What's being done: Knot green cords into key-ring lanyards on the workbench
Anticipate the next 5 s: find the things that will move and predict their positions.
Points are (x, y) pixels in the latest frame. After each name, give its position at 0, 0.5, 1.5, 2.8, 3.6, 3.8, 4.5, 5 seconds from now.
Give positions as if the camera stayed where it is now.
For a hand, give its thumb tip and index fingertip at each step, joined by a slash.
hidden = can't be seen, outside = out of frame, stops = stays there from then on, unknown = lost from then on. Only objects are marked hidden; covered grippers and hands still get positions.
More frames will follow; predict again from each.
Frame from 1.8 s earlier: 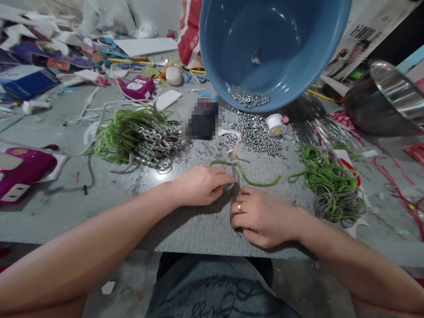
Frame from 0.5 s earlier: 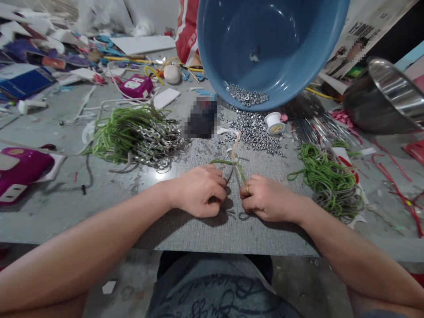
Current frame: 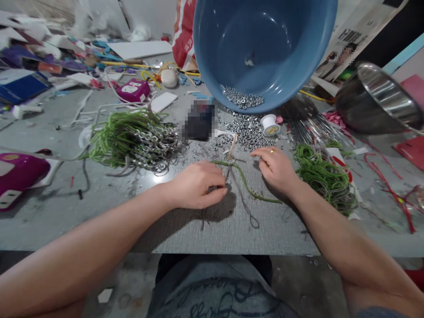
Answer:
green cord: (244, 180) (244, 180) (229, 165) (236, 168) (221, 168) (224, 167) (228, 166) (231, 171)
grey cord with looped end: (237, 187) (235, 186) (238, 192) (224, 187) (224, 187) (224, 187) (224, 187) (238, 189)
left hand: (227, 190)/(217, 197) (223, 178)/(227, 178) (222, 183)/(226, 183) (205, 179)/(199, 176) (221, 160)/(218, 164) (217, 155)/(215, 161) (209, 158)/(210, 154) (230, 181)/(237, 163)
right hand: (262, 160)/(249, 158) (258, 145)/(252, 140) (229, 175)/(232, 177) (242, 163)/(248, 171) (222, 180)/(223, 169) (224, 182)/(227, 181) (236, 172)/(245, 182) (232, 172)/(239, 182)

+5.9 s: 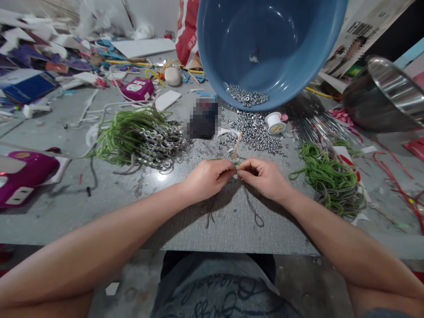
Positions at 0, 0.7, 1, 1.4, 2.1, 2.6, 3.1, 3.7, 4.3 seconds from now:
left hand: (231, 172)/(234, 176) (227, 170)/(226, 173) (226, 170)/(224, 173) (228, 168)/(230, 172) (229, 169)/(231, 173) (227, 171)/(227, 174) (230, 170)/(227, 174) (228, 171)/(226, 174) (230, 174)/(230, 171)
right hand: (239, 173)/(238, 176) (238, 171)/(236, 173) (238, 171)/(235, 173) (235, 171)/(233, 164) (236, 168)/(236, 172) (235, 171)/(234, 170) (234, 173)/(232, 172) (237, 171)/(236, 175) (238, 172)/(240, 176)

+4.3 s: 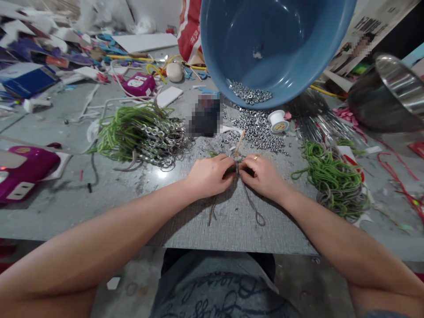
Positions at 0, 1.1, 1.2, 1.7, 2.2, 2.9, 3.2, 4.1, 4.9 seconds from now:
green cord: (238, 161) (248, 168) (249, 168) (249, 169) (249, 170) (244, 165) (240, 165) stops
grey cord with looped end: (242, 181) (243, 180) (243, 180) (244, 180) (244, 182) (246, 183) stops
left hand: (231, 173)/(232, 169) (233, 173)/(233, 169) (233, 174)/(233, 169) (232, 177)/(233, 165) (229, 173)/(231, 173) (237, 175)/(236, 181) (235, 175)/(233, 181) (232, 171)/(233, 175) (238, 172)/(238, 169)
right hand: (240, 170)/(242, 175) (275, 155)/(273, 158) (276, 155)/(274, 157) (272, 157)/(272, 160) (264, 189)/(268, 193) (249, 163)/(249, 160) (243, 178)/(230, 169) (245, 171)/(241, 174) (244, 171)/(240, 175)

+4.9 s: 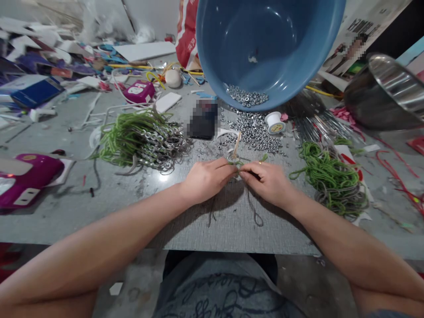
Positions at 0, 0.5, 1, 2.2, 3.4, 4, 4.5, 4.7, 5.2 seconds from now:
left hand: (235, 174)/(236, 171) (235, 173)/(229, 178) (227, 175)/(229, 175) (227, 175)/(230, 175) (230, 173)/(229, 176) (229, 173)/(228, 178) (229, 175)/(228, 179) (227, 173)/(228, 178) (222, 174)/(225, 174)

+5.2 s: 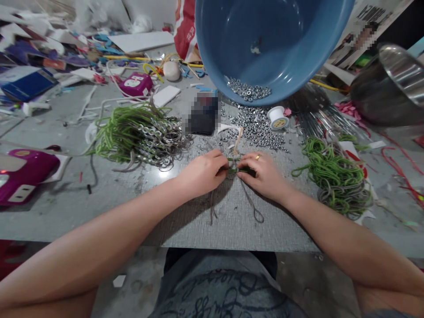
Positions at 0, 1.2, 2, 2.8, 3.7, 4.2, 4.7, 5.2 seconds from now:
green cord: (234, 164) (238, 167) (235, 167) (235, 165) (236, 167) (243, 167) stops
left hand: (223, 170)/(225, 170) (223, 168)/(222, 171) (195, 165)/(192, 168) (223, 171)/(232, 173) (220, 169)/(229, 169) (222, 166)/(228, 168) (222, 168)/(231, 169) (233, 175)/(235, 170)
right hand: (238, 173)/(238, 171) (252, 165)/(252, 169) (259, 162)/(256, 166) (239, 175)/(234, 174) (244, 173)/(242, 172) (247, 193)/(249, 196) (244, 202)/(243, 204) (246, 162)/(247, 166)

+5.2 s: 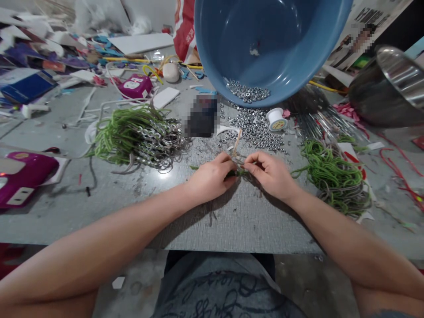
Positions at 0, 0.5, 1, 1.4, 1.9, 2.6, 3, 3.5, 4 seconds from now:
green cord: (240, 170) (237, 164) (237, 165) (237, 167) (240, 167) (239, 168) (242, 163) stops
left hand: (233, 176)/(235, 171) (232, 176)/(232, 176) (232, 174)/(234, 174) (232, 174)/(233, 175) (232, 174)/(233, 174) (228, 163)/(230, 169) (230, 168)/(234, 171) (236, 168)/(237, 172) (236, 170)/(235, 172)
right hand: (245, 164)/(246, 168) (237, 169)/(235, 172) (239, 177)/(236, 177) (238, 172)/(239, 176) (241, 200)/(235, 154) (238, 185)/(230, 165) (217, 202)/(219, 206) (244, 161)/(246, 165) (245, 159)/(246, 163)

